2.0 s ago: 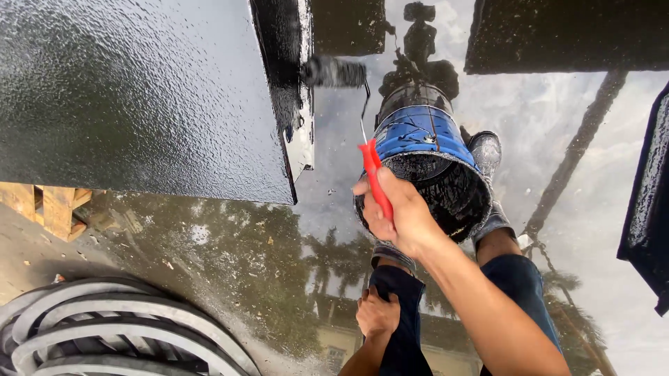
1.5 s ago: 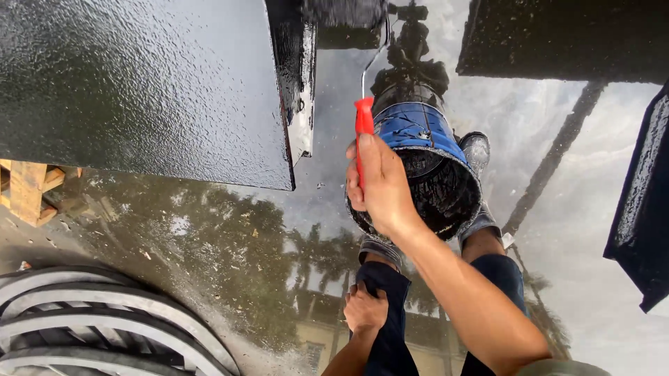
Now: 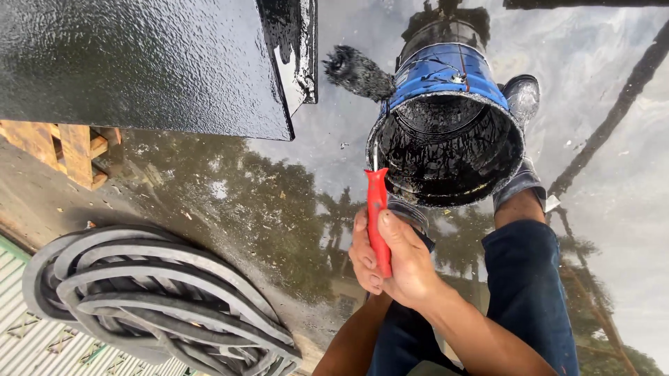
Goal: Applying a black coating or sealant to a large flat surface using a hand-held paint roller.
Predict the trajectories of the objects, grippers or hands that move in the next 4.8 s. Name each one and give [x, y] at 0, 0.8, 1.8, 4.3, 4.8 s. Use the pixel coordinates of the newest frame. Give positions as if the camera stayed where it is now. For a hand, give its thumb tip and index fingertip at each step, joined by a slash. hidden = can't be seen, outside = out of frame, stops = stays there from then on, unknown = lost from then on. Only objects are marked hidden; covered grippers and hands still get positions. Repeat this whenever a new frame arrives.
paint roller with red handle: [376, 178] [315, 205] [377, 160] hidden hidden
left hand: [384, 245]/[387, 238] [349, 290]/[346, 285] [347, 300]/[346, 292] stops
right hand: [390, 212]/[361, 229] [314, 228]/[295, 254] [371, 195]/[382, 200] unknown

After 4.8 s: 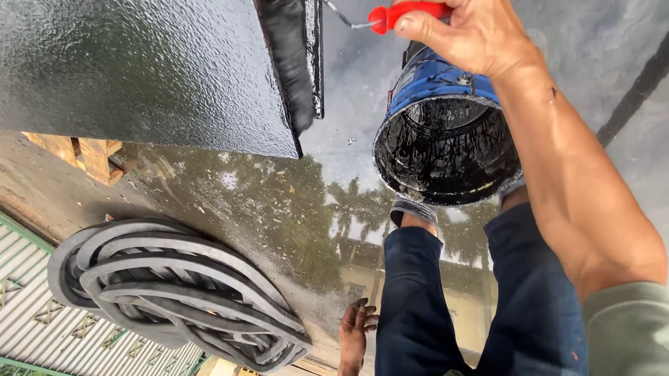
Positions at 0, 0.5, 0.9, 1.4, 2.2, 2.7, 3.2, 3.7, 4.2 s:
paint roller with red handle: hidden [429, 10] [442, 113] [440, 116] [455, 127] [431, 136] [456, 133] [462, 116] [460, 156]
left hand: [362, 302]/[367, 295] [364, 302]/[369, 295] [369, 301]/[374, 294] [368, 300]/[373, 293] [371, 299]/[375, 293] [384, 295]/[387, 288] [399, 276]/[402, 269] stops

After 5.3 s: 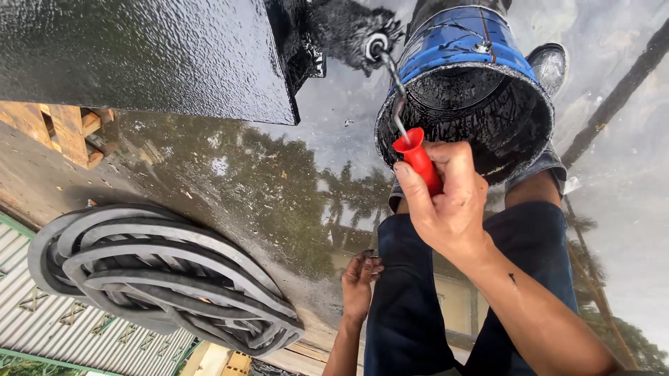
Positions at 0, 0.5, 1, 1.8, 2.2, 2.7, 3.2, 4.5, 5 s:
paint roller with red handle: [409, 142] [411, 133] [401, 147] [412, 113] [413, 123] [327, 99] outside outside outside
left hand: [369, 259]/[374, 255] [383, 257]/[385, 251] [402, 249]/[395, 238] [404, 245]/[393, 236] [399, 241]/[389, 236] [395, 235]/[386, 233] [397, 234]/[388, 232] [397, 224]/[386, 223] unknown
right hand: [400, 165]/[427, 156] [418, 154]/[410, 159] [422, 149]/[404, 163] [413, 135]/[407, 145] [418, 143]/[407, 155] [347, 119]/[326, 146] [346, 38]/[312, 41] outside outside

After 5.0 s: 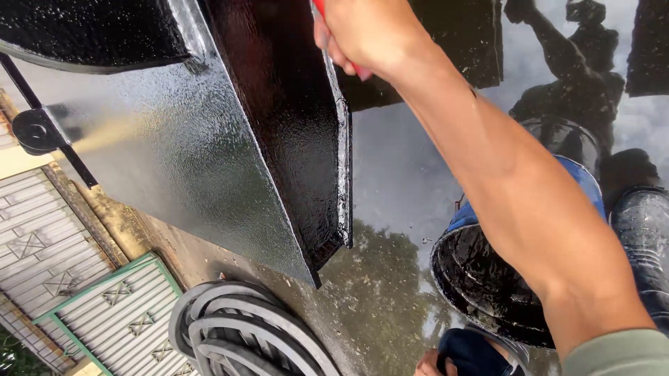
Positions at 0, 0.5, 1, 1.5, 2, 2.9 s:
paint roller with red handle: [318, 5] [347, 143] [308, 107] [439, 223] [362, 182] [415, 233]
right hand: outside/[327, 43] [357, 150]/[352, 158] [316, 110]/[320, 132] [443, 268]/[435, 214] [373, 216]/[370, 164] [430, 260]/[416, 215]

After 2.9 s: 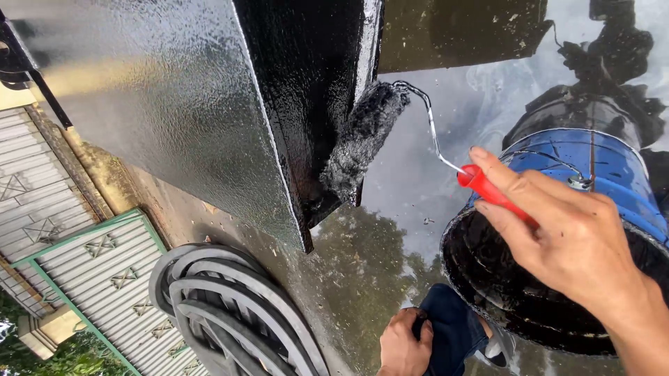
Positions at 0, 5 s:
paint roller with red handle: [469, 176] outside
left hand: [427, 324]/[421, 316] [348, 367]/[371, 373]
right hand: [483, 211]/[476, 152] outside

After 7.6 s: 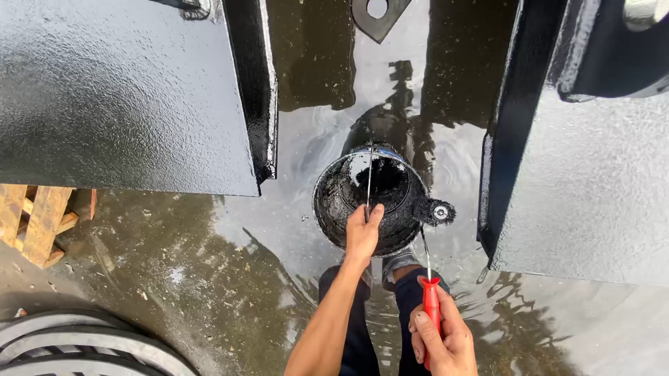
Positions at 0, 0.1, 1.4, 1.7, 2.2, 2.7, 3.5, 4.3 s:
paint roller with red handle: [430, 284] [433, 273] [528, 46] [546, 24] [559, 35] outside outside outside
blue bucket of black coating: [371, 201] [372, 193] outside outside outside outside outside outside
left hand: [380, 205]/[376, 218] [381, 197]/[377, 211] outside outside outside outside outside outside
right hand: [420, 311]/[425, 280] [421, 307]/[427, 274] [519, 73]/[513, 44] [539, 54]/[528, 28] [546, 58]/[544, 38] outside outside outside

